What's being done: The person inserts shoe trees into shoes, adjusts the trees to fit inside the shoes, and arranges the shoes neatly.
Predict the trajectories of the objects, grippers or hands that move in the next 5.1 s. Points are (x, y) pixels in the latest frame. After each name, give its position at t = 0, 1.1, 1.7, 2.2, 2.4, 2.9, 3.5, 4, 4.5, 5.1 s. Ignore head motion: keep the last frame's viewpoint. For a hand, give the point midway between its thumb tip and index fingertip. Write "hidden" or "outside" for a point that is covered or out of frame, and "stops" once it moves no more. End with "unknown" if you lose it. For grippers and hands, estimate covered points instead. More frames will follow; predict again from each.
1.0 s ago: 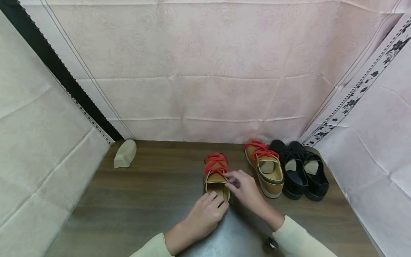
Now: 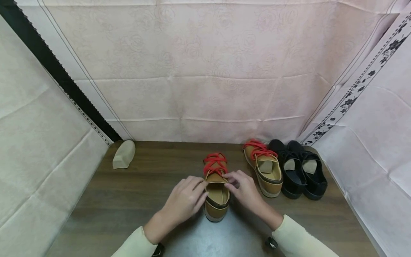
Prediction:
left hand: (206, 188) (166, 173) (149, 165) (138, 159) (135, 159) (126, 155) (122, 155) stops

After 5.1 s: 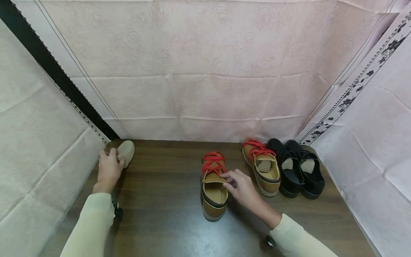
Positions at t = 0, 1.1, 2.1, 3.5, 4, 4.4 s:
beige shoe tree: (125, 153) (126, 157) (130, 157) (152, 156) (161, 159) (171, 162)
left hand: (118, 156) (116, 161) (118, 161) (137, 160) (147, 163) (156, 164)

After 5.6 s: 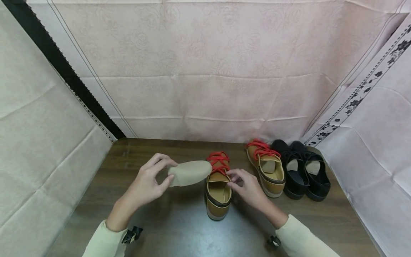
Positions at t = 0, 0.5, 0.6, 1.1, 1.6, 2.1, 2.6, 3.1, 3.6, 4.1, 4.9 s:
beige shoe tree: (190, 173) (197, 184) (198, 185) (201, 189) (205, 191) (210, 189) (214, 189) stops
left hand: (174, 172) (183, 179) (184, 180) (189, 184) (197, 188) (205, 186) (209, 186) (212, 186) (214, 187) (220, 187) (220, 188)

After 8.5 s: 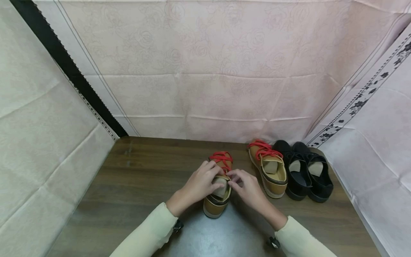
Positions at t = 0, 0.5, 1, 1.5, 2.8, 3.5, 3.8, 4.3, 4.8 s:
beige shoe tree: (220, 188) (220, 188) (220, 187) (220, 187) (218, 185) (218, 185) (218, 185) (218, 185) (223, 180)
left hand: (222, 180) (221, 181) (221, 180) (220, 179) (218, 188) (219, 200) (217, 202) (217, 204) (223, 199)

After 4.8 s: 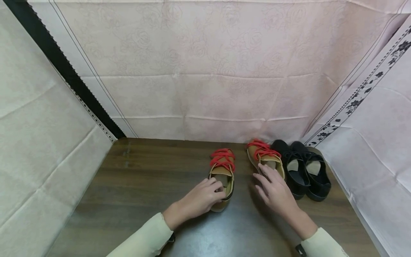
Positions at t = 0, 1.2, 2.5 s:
tan shoe with red laces: (222, 178) (237, 169) (244, 167)
beige shoe tree: (222, 180) (238, 171) (246, 168)
left hand: (222, 200) (239, 188) (257, 187)
right hand: (254, 181) (260, 175) (269, 171)

